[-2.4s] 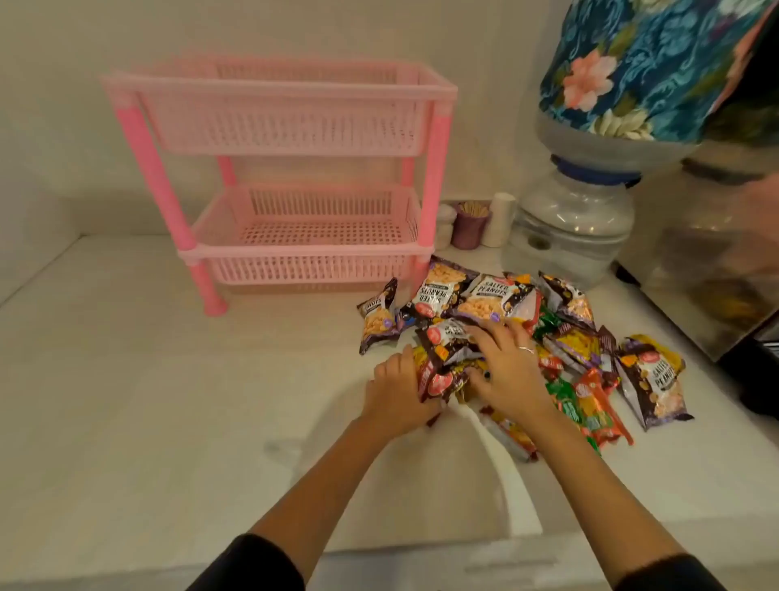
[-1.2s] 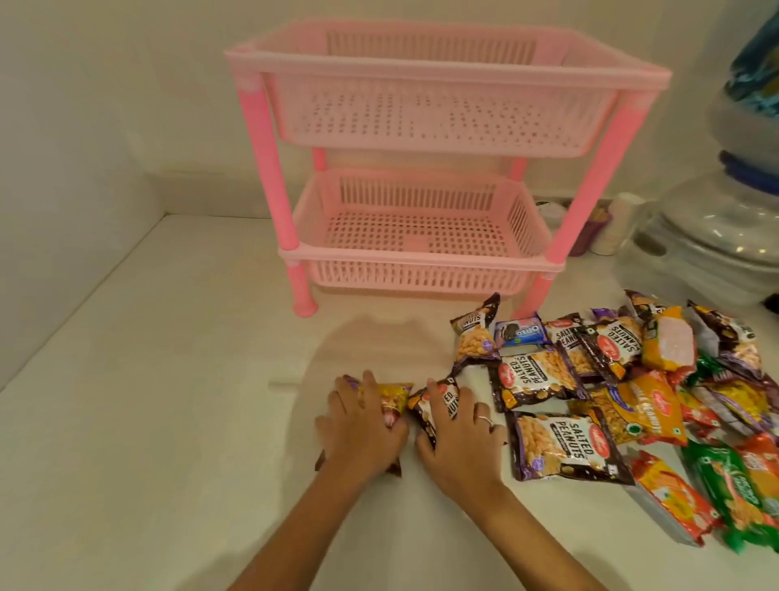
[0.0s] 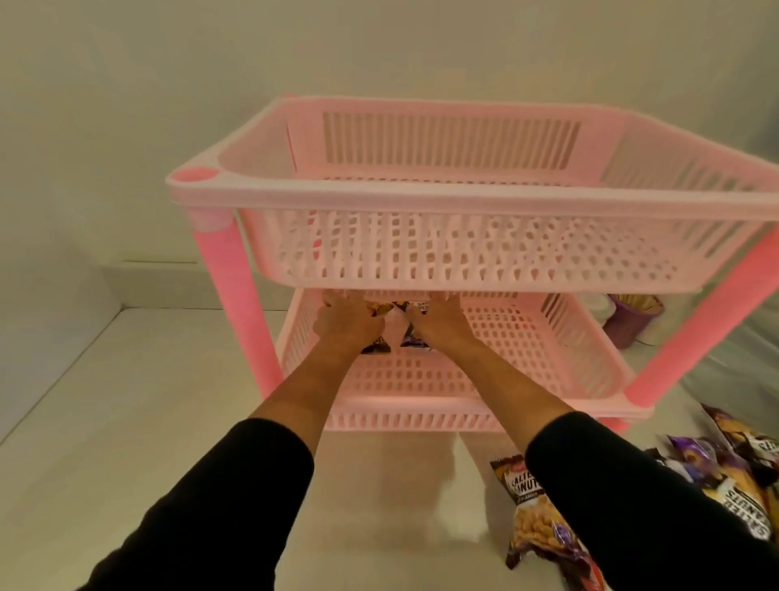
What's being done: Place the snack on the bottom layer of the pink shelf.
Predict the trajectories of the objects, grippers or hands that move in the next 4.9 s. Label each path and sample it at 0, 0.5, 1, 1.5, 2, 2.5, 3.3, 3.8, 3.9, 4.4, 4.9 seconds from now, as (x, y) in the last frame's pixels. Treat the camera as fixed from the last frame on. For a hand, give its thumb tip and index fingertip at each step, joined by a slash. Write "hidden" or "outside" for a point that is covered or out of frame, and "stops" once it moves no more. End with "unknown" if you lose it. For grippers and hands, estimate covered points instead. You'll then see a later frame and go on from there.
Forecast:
maroon and yellow Khatta Meetha packet: (369, 327) (361, 336) (359, 321) (351, 325) stops
salted peanuts packet: (536, 512) (536, 512) (536, 512) (536, 512) (530, 502) (474, 529) (475, 318) (464, 326) (462, 325) stops
salted peanuts packet: (616, 578) (616, 578) (616, 578) (616, 578) (607, 561) (559, 570) (509, 333) (507, 323) (508, 322) (514, 321) (520, 325)
left hand: (382, 316)/(349, 291) (382, 356)/(360, 312) (376, 347)/(356, 303) (487, 456)/(488, 425) (552, 527)/(495, 487) (490, 532)/(450, 466) (491, 303)/(460, 277) (485, 337)/(469, 302) (481, 334)/(468, 299) (485, 334)/(471, 300) (484, 367)/(481, 350)
right hand: (409, 304)/(435, 289) (400, 352)/(409, 313) (398, 337)/(408, 299) (575, 442)/(563, 426) (574, 584)/(596, 549) (559, 571)/(568, 525) (496, 304)/(500, 282) (499, 342)/(496, 306) (500, 341)/(491, 309) (503, 337)/(496, 304) (590, 435)/(568, 437)

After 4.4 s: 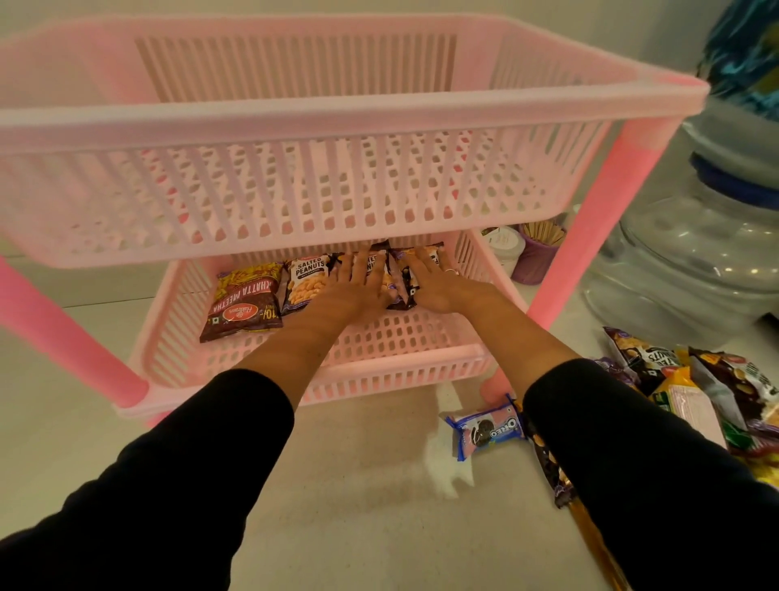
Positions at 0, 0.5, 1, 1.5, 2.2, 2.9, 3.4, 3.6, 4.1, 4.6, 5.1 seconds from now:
blue and pink Oreo packet: (487, 429) (487, 429) (466, 446) (377, 534) (345, 559) (245, 318) (230, 356) (237, 356) (240, 349) (231, 346) (231, 346)
salted peanuts packet: outside outside outside outside outside (335, 301) (301, 342) (288, 342) (283, 342) stops
left hand: (394, 289)/(379, 255) (374, 326)/(375, 308) (323, 435)/(307, 367) (401, 544)/(388, 519) (362, 554)/(355, 547) (259, 293)/(244, 310) (242, 349)/(228, 338) (239, 350)/(223, 335) (242, 343)/(218, 336) (379, 418)/(393, 402) (654, 500)/(629, 483)
right hand: (413, 289)/(405, 255) (479, 380)/(461, 384) (471, 468)/(470, 429) outside/(407, 532) outside/(539, 579) (303, 276)/(338, 263) (277, 324)/(301, 318) (292, 353)/(284, 330) (292, 355)/(291, 323) (435, 418)/(428, 404) (694, 441)/(715, 411)

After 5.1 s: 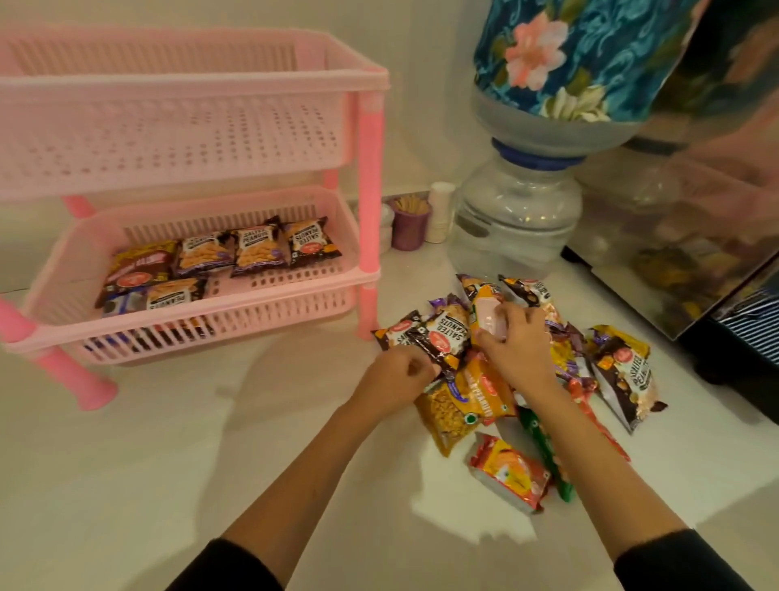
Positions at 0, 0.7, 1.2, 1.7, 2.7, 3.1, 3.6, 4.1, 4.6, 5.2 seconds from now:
orange masala peanuts packet: (464, 401) (427, 376) (230, 274) (231, 282) (230, 280) (216, 276) stops
yellow and white biscuit packet: (489, 313) (475, 294) (302, 268) (267, 261) (263, 270) stops
salted peanuts packet: (444, 335) (444, 335) (444, 335) (444, 335) (444, 335) (438, 353) (436, 346) (279, 264) (310, 270) (307, 271)
left hand: (441, 372)/(432, 368) (448, 368)/(420, 329) (234, 226)/(183, 227) (245, 263)/(203, 240) (233, 275)/(235, 265) (276, 297)/(264, 287) (275, 298)/(267, 274) (260, 268)/(264, 276) (263, 267)/(269, 251) (262, 269)/(270, 255)
right hand: (475, 331)/(495, 311) (475, 298)/(483, 290) (287, 278)/(300, 232) (243, 272)/(263, 233) (259, 245)/(257, 231) (415, 309)/(446, 303) (418, 330)/(450, 317) (260, 260)/(260, 225) (296, 262)/(304, 238) (307, 270)/(302, 251)

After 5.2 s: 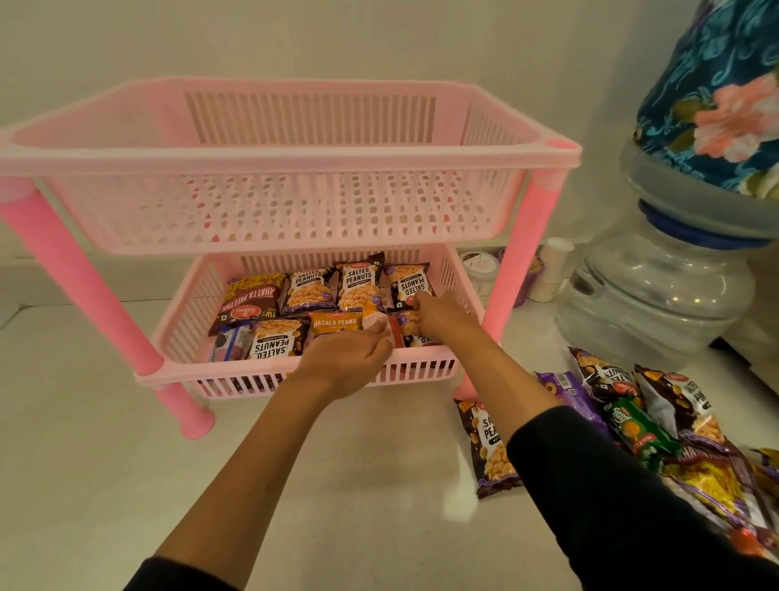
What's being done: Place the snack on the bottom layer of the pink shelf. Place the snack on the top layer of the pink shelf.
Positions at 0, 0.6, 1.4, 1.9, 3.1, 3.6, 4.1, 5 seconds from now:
salted peanuts packet: (489, 446) (489, 446) (505, 442) (498, 369) hidden hidden (205, 153) (207, 137)
blue biscuit packet: (535, 407) (535, 407) (527, 405) (554, 333) (290, 142) (275, 151) (271, 154) (262, 146)
left hand: (388, 333)/(391, 314) (410, 372)/(415, 350) (516, 442)/(471, 404) (505, 365)/(472, 289) unknown
right hand: (418, 327)/(413, 305) (449, 376)/(438, 367) (516, 411)/(534, 388) (525, 342)/(570, 305) (261, 127)/(283, 135) (253, 128)/(270, 135) (250, 130)/(266, 124) (565, 157)/(555, 135)

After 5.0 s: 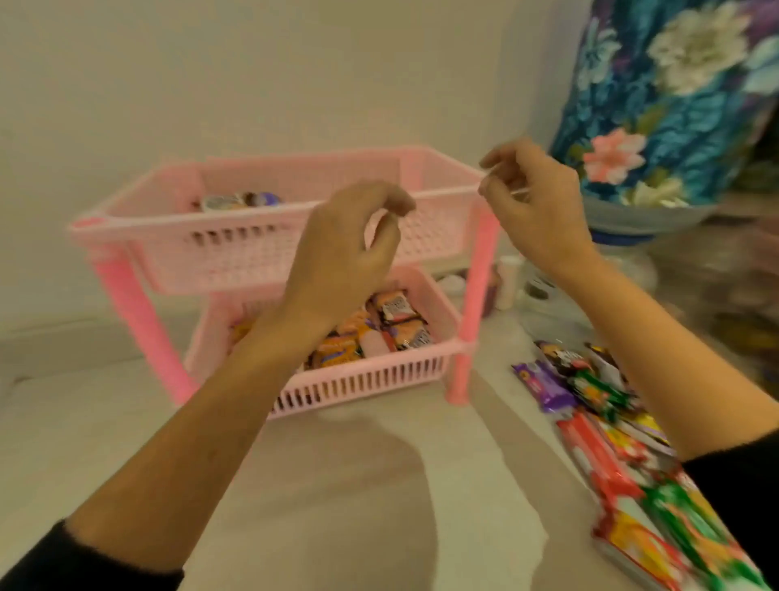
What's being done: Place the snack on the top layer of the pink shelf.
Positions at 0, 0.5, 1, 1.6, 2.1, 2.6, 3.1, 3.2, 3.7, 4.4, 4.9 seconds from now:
red and yellow biscuit packet: (640, 543) (658, 560) (620, 536) (507, 290) (331, 138) (305, 214) (307, 202) stops
long red biscuit packet: (598, 456) (598, 456) (602, 455) (576, 335) (410, 118) (355, 204) (338, 203) (344, 206) stops
small green biscuit packet: (599, 394) (599, 394) (599, 394) (599, 394) (599, 394) (599, 394) (599, 394) (599, 394) (599, 394) (611, 409) (602, 373)
salted peanuts packet: (633, 373) (633, 373) (633, 373) (633, 373) (633, 373) (633, 373) (633, 373) (633, 373) (633, 373) (626, 365) (654, 327)
left hand: (396, 233)/(419, 220) (682, 571)/(672, 503) (649, 563)/(620, 500) (534, 282)/(479, 276) (350, 118)/(335, 152) (324, 201)/(298, 201) (302, 170)/(287, 170) (302, 157)/(289, 157) (480, 160)/(481, 151) (620, 382)/(596, 393) (635, 371)/(603, 375)
right hand: (503, 193)/(495, 181) (671, 434)/(661, 428) (582, 455)/(595, 423) (547, 319)/(557, 298) (386, 108)/(400, 122) (335, 202)/(342, 206) (329, 187)/(347, 189) (336, 176)/(354, 178) (534, 153)/(534, 138) (623, 376)/(644, 370) (644, 334)/(657, 321)

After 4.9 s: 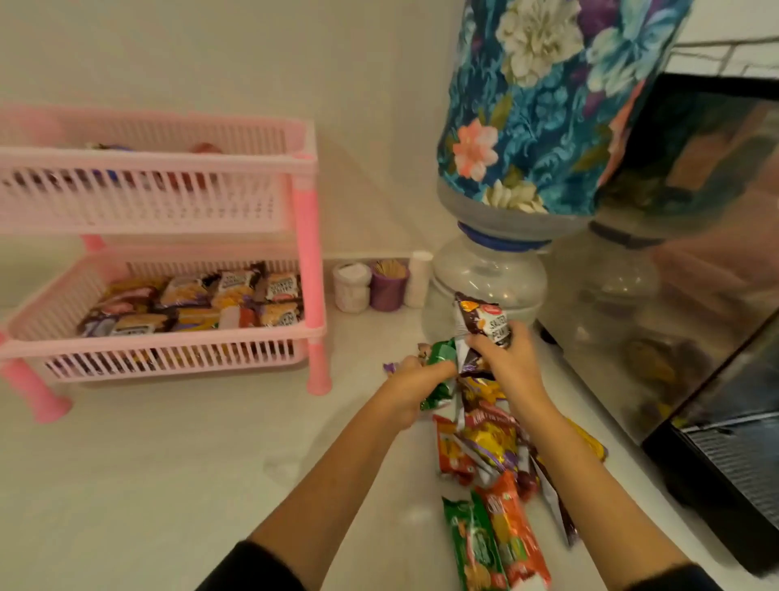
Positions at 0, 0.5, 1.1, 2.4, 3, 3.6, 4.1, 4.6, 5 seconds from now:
small green biscuit packet: (438, 372) (316, 157) (226, 160) (228, 165) (224, 162) (228, 166) (223, 153) (223, 153) hidden
salted peanuts packet: (483, 329) (376, 110) (275, 127) (282, 171) (272, 168) (275, 171) (243, 145) hidden hidden
left hand: (456, 372)/(441, 373) (305, 97)/(306, 127) (245, 140)/(232, 140) (219, 168)/(216, 161) (216, 163)/(217, 158) (221, 170)/(217, 165) (218, 66)/(241, 59) (371, 352)/(393, 340) (503, 536)/(453, 475)
right hand: (469, 335)/(489, 324) (352, 82)/(374, 92) (245, 107)/(275, 82) (249, 154)/(283, 150) (251, 124)/(270, 121) (261, 161)/(259, 158) (274, 73)/(261, 64) (446, 330)/(437, 325) (463, 424)/(495, 406)

